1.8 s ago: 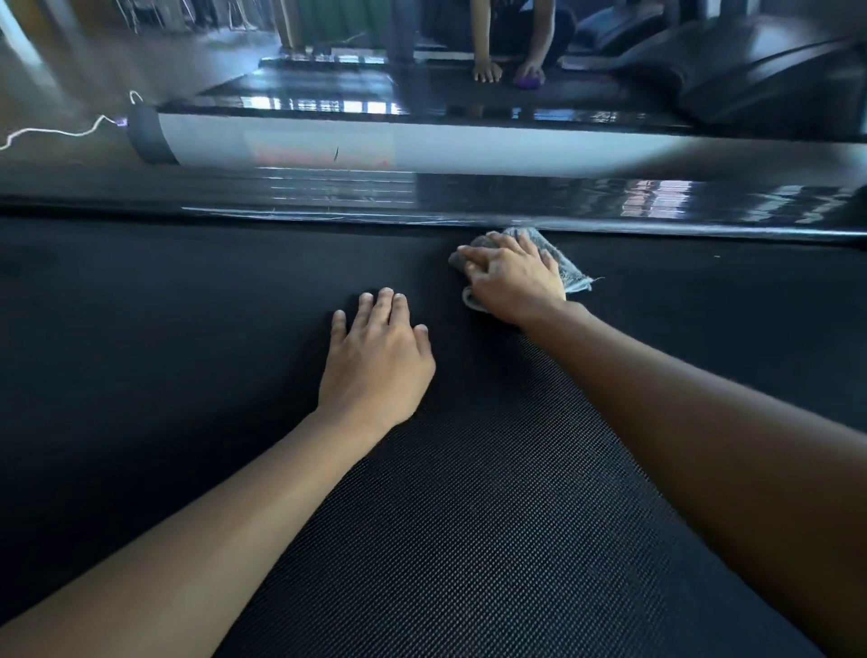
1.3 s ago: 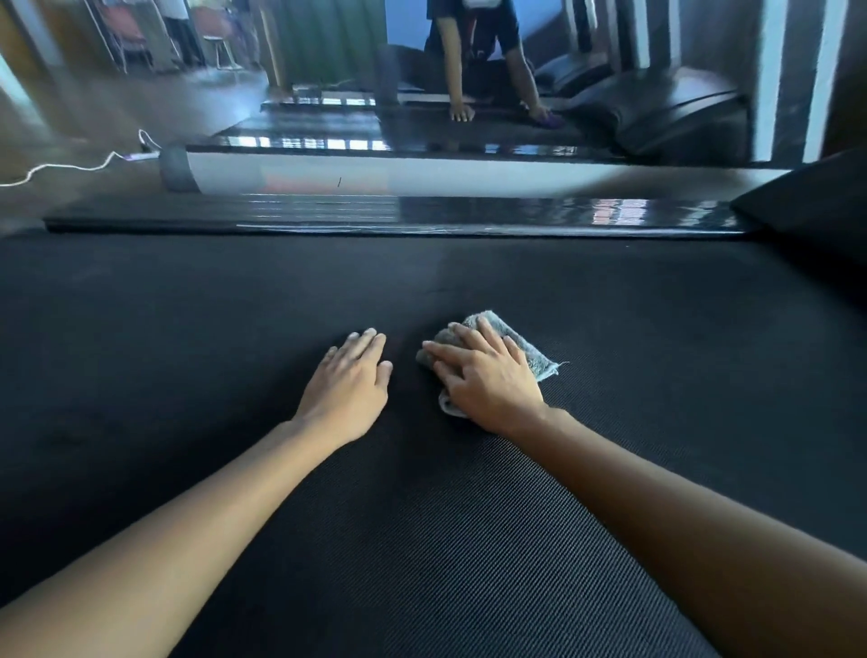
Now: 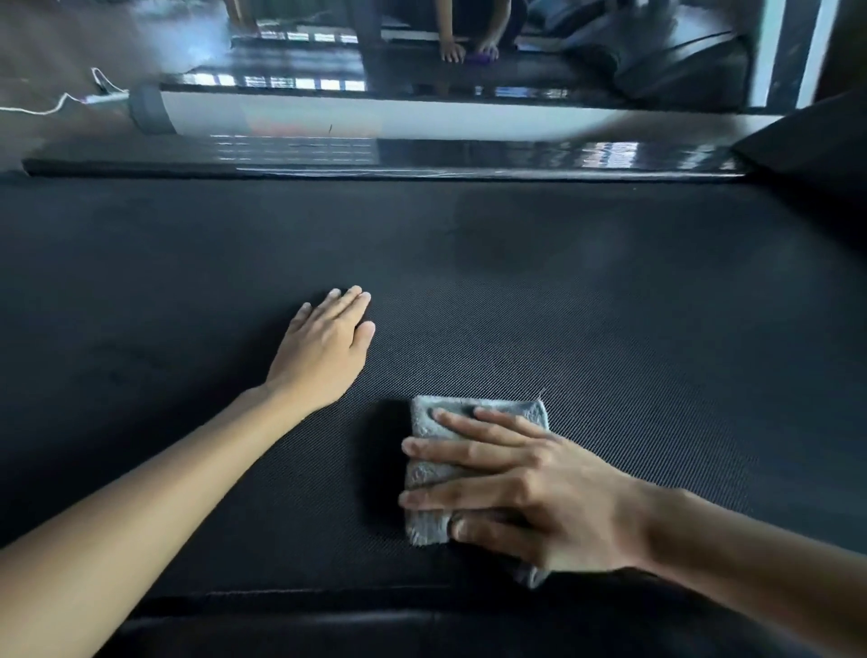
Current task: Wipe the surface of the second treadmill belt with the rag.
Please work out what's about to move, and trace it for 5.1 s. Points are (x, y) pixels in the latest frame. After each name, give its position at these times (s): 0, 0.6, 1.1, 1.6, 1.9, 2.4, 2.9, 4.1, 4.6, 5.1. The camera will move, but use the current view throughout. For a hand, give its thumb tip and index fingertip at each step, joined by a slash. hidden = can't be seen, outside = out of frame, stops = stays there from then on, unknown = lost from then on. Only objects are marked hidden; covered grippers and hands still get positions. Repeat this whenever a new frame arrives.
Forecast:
gray cleaning rag: (477, 478) (449, 463) (532, 314) (505, 434) (501, 291) (505, 353) (422, 361) (473, 304) (435, 282) (478, 320)
left hand: (366, 320)/(362, 287) (333, 342)/(335, 306) (332, 347)/(332, 311) (322, 339)/(317, 305) (328, 319)/(327, 290) (324, 308)/(325, 281) (328, 287)/(322, 261) (350, 269)/(348, 248) (347, 267)/(338, 242) (348, 267)/(339, 245)
right hand: (456, 527)/(405, 493) (412, 501)/(372, 465) (478, 309)/(472, 290) (483, 462)/(446, 437) (445, 297)/(439, 272) (468, 380)/(446, 358) (387, 386)/(358, 360) (428, 310)/(417, 284) (388, 285)/(380, 264) (430, 317)/(418, 293)

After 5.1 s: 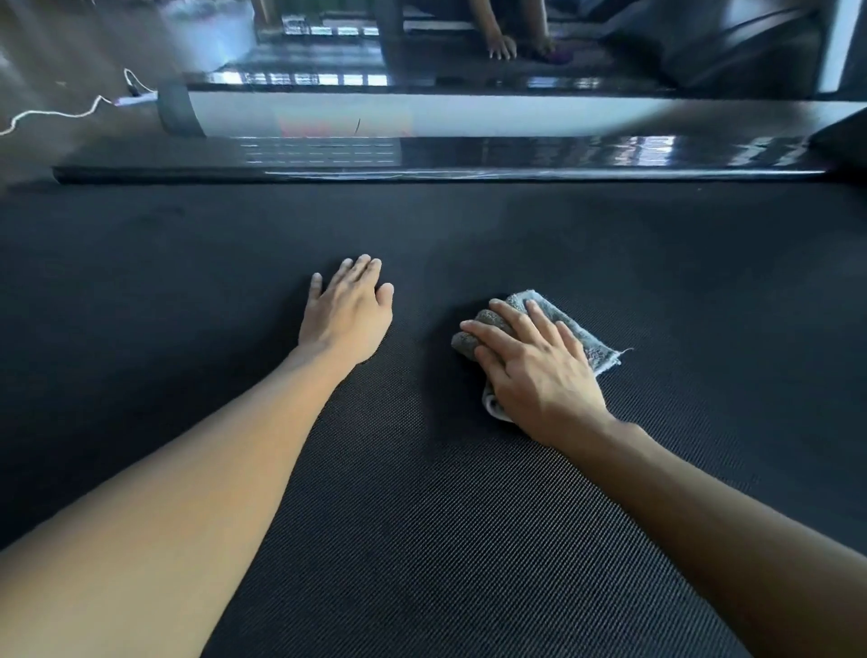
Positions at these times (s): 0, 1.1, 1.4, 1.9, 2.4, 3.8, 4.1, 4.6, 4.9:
gray cleaning rag: (534, 350) (523, 214) (499, 249) (429, 213) (480, 200) (413, 210) (455, 213) (451, 234) (424, 211)
left hand: (384, 284)/(374, 259) (400, 257)/(386, 231) (400, 256)/(384, 229) (401, 256)/(384, 230) (399, 257)/(378, 229) (330, 237)/(325, 216) stops
right hand: (479, 346)/(464, 317) (482, 205)/(497, 191) (459, 253)/(453, 229) (392, 216)/(388, 201) (443, 193)/(446, 189) (374, 209)/(376, 188) (417, 214)/(418, 191) (414, 232)/(409, 216) (385, 207)/(390, 187)

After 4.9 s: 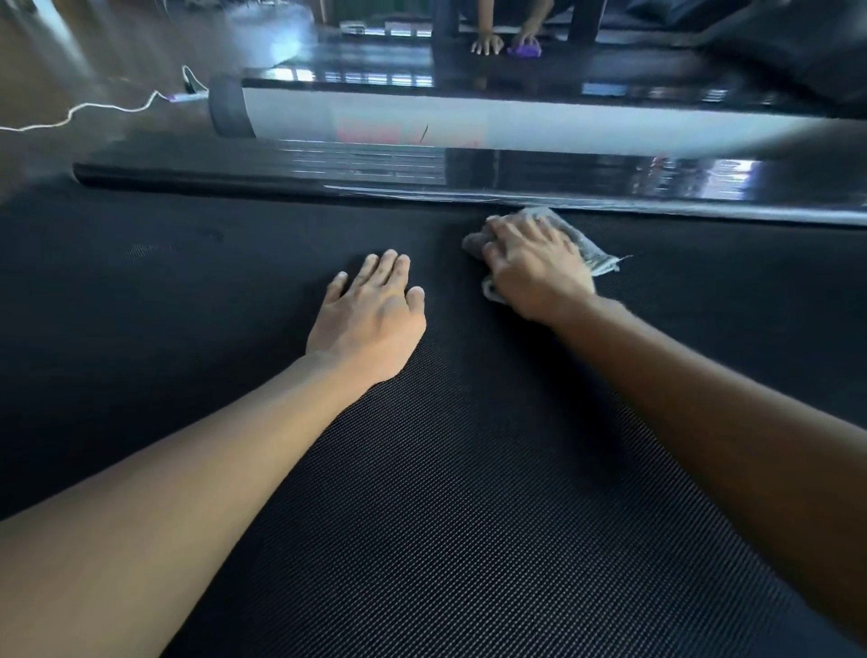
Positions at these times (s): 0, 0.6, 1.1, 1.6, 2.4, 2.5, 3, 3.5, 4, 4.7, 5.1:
gray cleaning rag: (539, 251) (567, 323) (516, 314) (521, 371) outside (522, 510) (483, 560) (612, 476) outside outside outside
left hand: (411, 285)/(401, 250) (392, 352)/(377, 303) (389, 353)/(379, 300) (389, 355)/(378, 302) (360, 393)/(362, 333) (361, 395)/(363, 334) (362, 395)/(366, 337) (222, 591)/(254, 480) (156, 635)/(187, 506) (80, 549)/(99, 454) (67, 542)/(101, 453)
right hand: (486, 243)/(491, 215) (513, 315)/(510, 276) (458, 309)/(453, 274) (453, 385)/(452, 318) outside/(365, 601) (438, 509)/(421, 428) (385, 571)/(378, 466) (514, 482)/(515, 399) outside outside/(276, 605) outside

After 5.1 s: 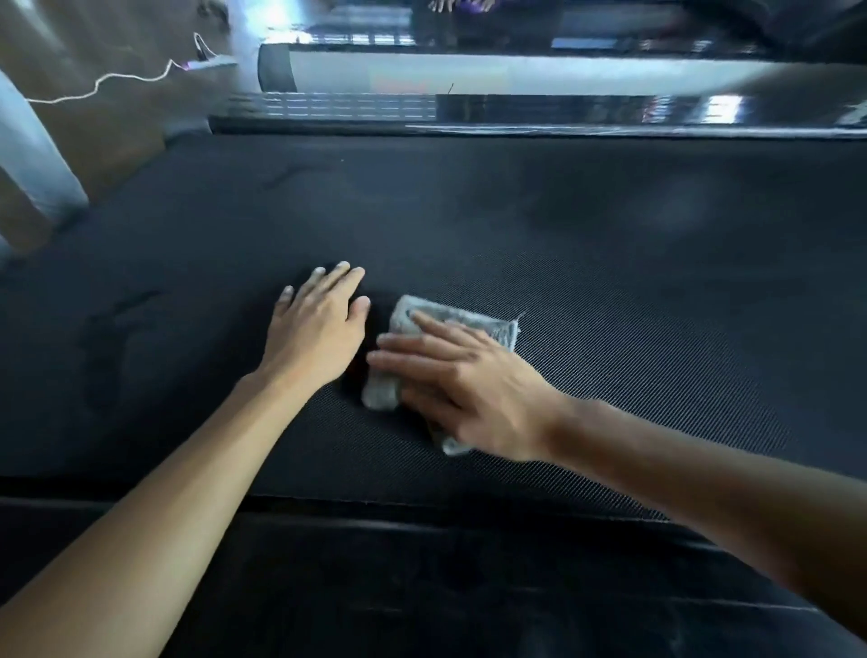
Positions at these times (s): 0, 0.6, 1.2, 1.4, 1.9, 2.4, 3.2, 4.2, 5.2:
gray cleaning rag: (440, 364) (478, 269) (531, 209) (450, 267) (484, 191) (518, 182) (492, 149) (487, 176) (429, 193)
left hand: (360, 296)/(357, 262) (361, 276)/(358, 250) (384, 217)/(382, 198) (379, 215)/(381, 195) (380, 206)/(381, 188) (384, 202)/(385, 182) (395, 175)/(390, 157) (390, 177)/(384, 157) (333, 228)/(336, 206)
right hand: (408, 387)/(379, 348) (432, 288)/(426, 241) (488, 217)/(487, 186) (417, 279)/(399, 260) (440, 189)/(440, 168) (479, 184)/(479, 165) (455, 147)/(460, 128) (457, 174)/(448, 160) (386, 199)/(387, 174)

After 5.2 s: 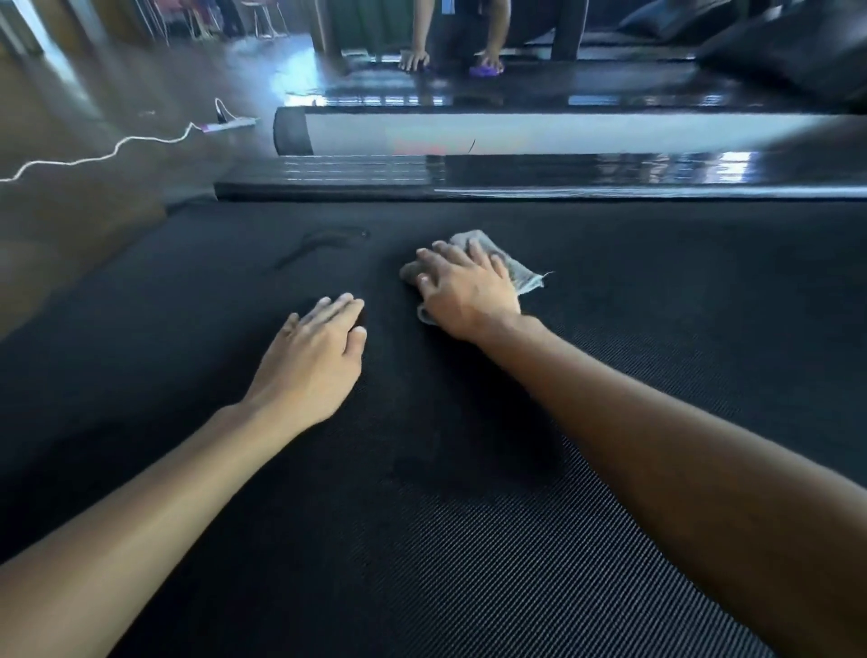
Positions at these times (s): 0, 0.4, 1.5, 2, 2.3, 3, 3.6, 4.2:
gray cleaning rag: (471, 273) (574, 340) (546, 518) (522, 605) (521, 385) (499, 387) (514, 391) (560, 386)
left hand: (355, 323)/(359, 292) (345, 355)/(343, 316) (332, 400)/(329, 349) (296, 460)/(298, 393) (299, 459)/(299, 394) (283, 445)/(293, 392) stops
right hand: (420, 281)/(420, 249) (518, 343)/(503, 303) (493, 548)/(441, 486) outside/(397, 565) (449, 393)/(443, 339) (431, 402)/(424, 349) (446, 412)/(440, 351) (497, 407)/(483, 348)

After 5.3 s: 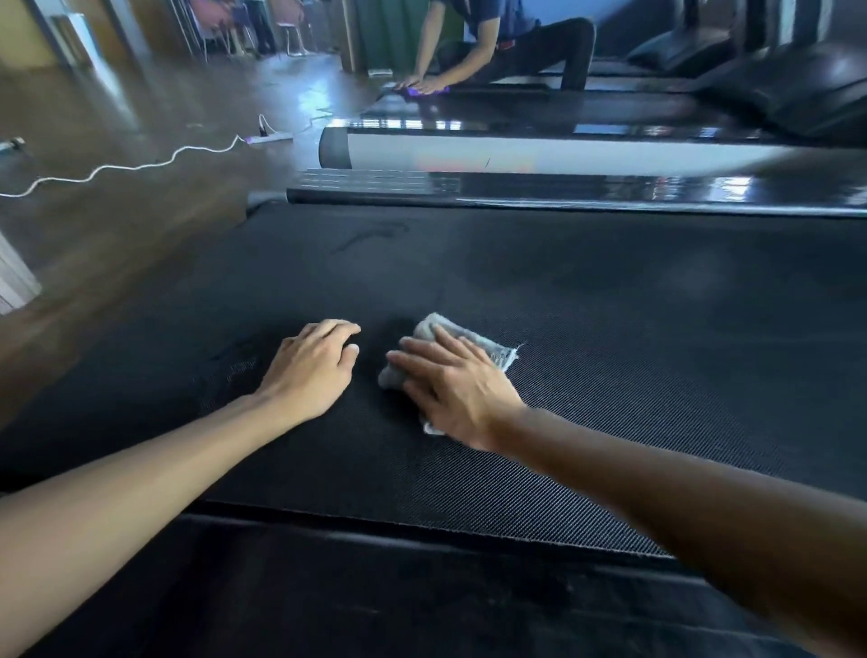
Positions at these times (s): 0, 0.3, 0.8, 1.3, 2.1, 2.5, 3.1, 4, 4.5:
gray cleaning rag: (444, 366) (537, 360) (397, 400) (386, 347) (285, 406) (401, 311) (422, 321) (269, 403) (359, 290)
left hand: (351, 342)/(356, 323) (364, 334)/(367, 307) (356, 310)/(355, 285) (336, 318)/(343, 290) (191, 338)/(206, 310) (193, 337)/(208, 312) (191, 336)/(206, 311) (217, 309)/(223, 301) (255, 282)/(256, 263)
right hand: (406, 383)/(391, 349) (503, 372)/(483, 346) (366, 414)/(348, 380) (340, 356)/(338, 322) (254, 431)/(236, 399) (353, 331)/(363, 285) (383, 317)/(382, 289) (235, 428)/(218, 396) (318, 298)/(321, 270)

